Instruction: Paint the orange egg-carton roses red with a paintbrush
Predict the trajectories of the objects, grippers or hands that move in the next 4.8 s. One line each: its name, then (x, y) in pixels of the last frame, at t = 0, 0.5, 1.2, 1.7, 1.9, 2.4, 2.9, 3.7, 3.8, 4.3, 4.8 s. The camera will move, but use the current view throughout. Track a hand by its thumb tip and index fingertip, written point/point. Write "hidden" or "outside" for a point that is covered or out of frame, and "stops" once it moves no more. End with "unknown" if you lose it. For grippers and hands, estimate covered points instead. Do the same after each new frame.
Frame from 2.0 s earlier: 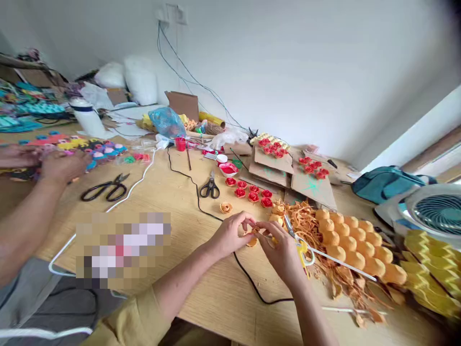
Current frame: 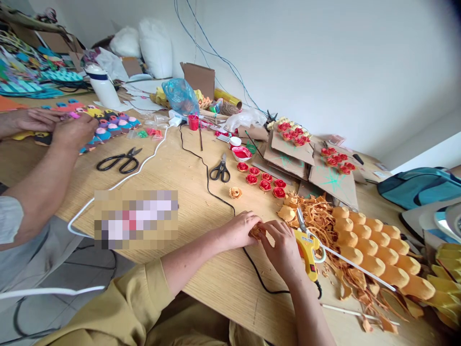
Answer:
left hand: (256, 240)/(261, 231) (256, 239)/(262, 230) (255, 241)/(263, 229) (255, 243)/(262, 225) (255, 241)/(261, 228) (255, 239)/(260, 231) (256, 242)/(263, 227) (255, 238)/(263, 223) (255, 237)/(264, 221) (256, 236)/(261, 226) (255, 236)/(260, 227)
right hand: (261, 231)/(256, 229) (261, 230)/(256, 230) (264, 228)/(260, 224) (264, 229)/(257, 227) (260, 230)/(255, 227) (260, 229)/(255, 230) (273, 224)/(269, 218) (286, 223)/(279, 219) (280, 223)/(273, 221) (257, 226)/(252, 226) (258, 226)/(253, 227)

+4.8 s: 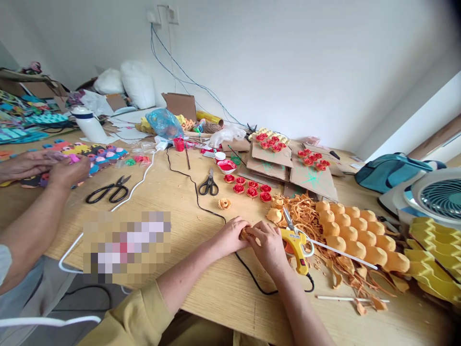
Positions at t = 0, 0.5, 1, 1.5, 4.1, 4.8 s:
orange egg-carton rose: (246, 233) (247, 232) (246, 231) (242, 214) stops
left hand: (248, 242)/(252, 232) (249, 244)/(251, 230) (248, 242)/(250, 227) (243, 221)/(245, 211) unknown
right hand: (249, 232)/(245, 234) (258, 227)/(254, 221) (274, 222)/(268, 219) (279, 221)/(273, 218) (256, 233)/(254, 238) (293, 225)/(294, 229)

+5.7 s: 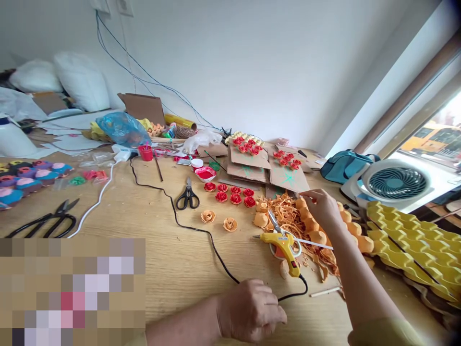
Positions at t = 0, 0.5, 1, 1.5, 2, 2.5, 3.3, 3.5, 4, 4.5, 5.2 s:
yellow hot glue gun: (283, 244) (283, 244) (283, 244) (300, 222) (287, 203) (287, 209) (258, 215) (264, 213) (260, 215) (251, 218) (271, 216)
left hand: (276, 327)/(278, 324) (278, 316)/(279, 319) (282, 311)/(270, 309) (279, 303)/(272, 303) (277, 290)/(262, 286) (265, 269)/(270, 261) (256, 253)/(257, 250) (260, 250)/(260, 251) (269, 255)/(260, 241) (268, 254)/(254, 240) (271, 253)/(270, 235)
right hand: (302, 194)/(300, 198) (294, 246)/(296, 246) (285, 257)/(291, 255) (304, 243)/(297, 237) (289, 220)/(287, 211) (290, 230)/(288, 219) (272, 237)/(266, 222) (272, 236)/(267, 223) (264, 236)/(259, 223) (257, 241)/(253, 228) (269, 242)/(265, 226)

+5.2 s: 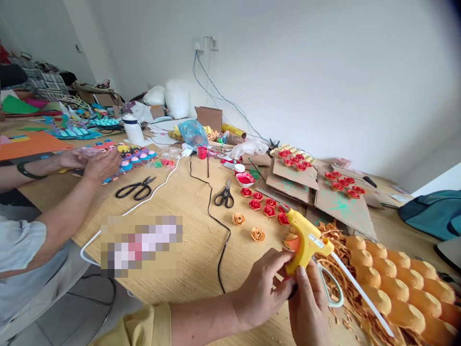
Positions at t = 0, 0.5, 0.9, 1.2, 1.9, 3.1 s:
yellow hot glue gun: (308, 239) (298, 237) (296, 236) (295, 235) (227, 190) (225, 198)
left hand: (298, 280)/(302, 259) (298, 281)/(292, 259) (297, 280)/(286, 262) (295, 279)/(284, 261) (230, 206)/(222, 205) (226, 205)/(224, 204)
right hand: (299, 267)/(298, 248) (291, 267)/(287, 250) (291, 264)/(283, 245) (287, 264)/(281, 247) (266, 280)/(256, 265) (255, 289)/(246, 279)

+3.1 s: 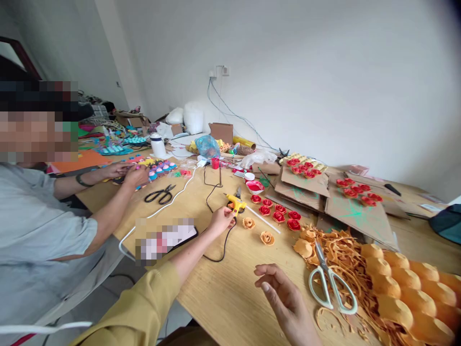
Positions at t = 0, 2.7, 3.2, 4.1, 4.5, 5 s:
small dish of red paint: (254, 186) (256, 182) (259, 183) (263, 186) (263, 249) (276, 260)
left hand: (236, 210)/(235, 210) (255, 188)/(250, 177) (261, 195)/(256, 179) (262, 202)/(260, 177) (257, 271)/(263, 230) (268, 278)/(275, 239)
right hand: (263, 283)/(255, 275) (320, 255)/(319, 255) (314, 256)/(312, 258) (326, 253)/(324, 253) (388, 278)/(385, 274) outside/(458, 343)

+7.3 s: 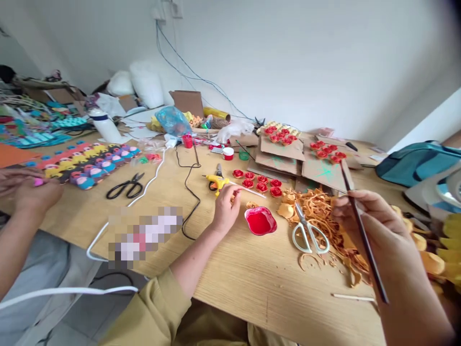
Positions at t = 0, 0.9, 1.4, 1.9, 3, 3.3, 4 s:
dark-handled paintbrush with red tip: (363, 231) (277, 230) (338, 228) (328, 234) (315, 228) (303, 224) (282, 227)
left hand: (237, 192)/(243, 190) (276, 239)/(291, 231) (272, 224)/(276, 226) (238, 190)/(240, 209) (244, 194)/(243, 212) (244, 190)/(244, 200) (241, 203)/(240, 204)
right hand: (353, 210)/(350, 197) (286, 220)/(262, 215) (337, 209)/(328, 205) (310, 209)/(305, 211) (302, 209)/(299, 206) (291, 209)/(290, 207) (275, 218)/(271, 218)

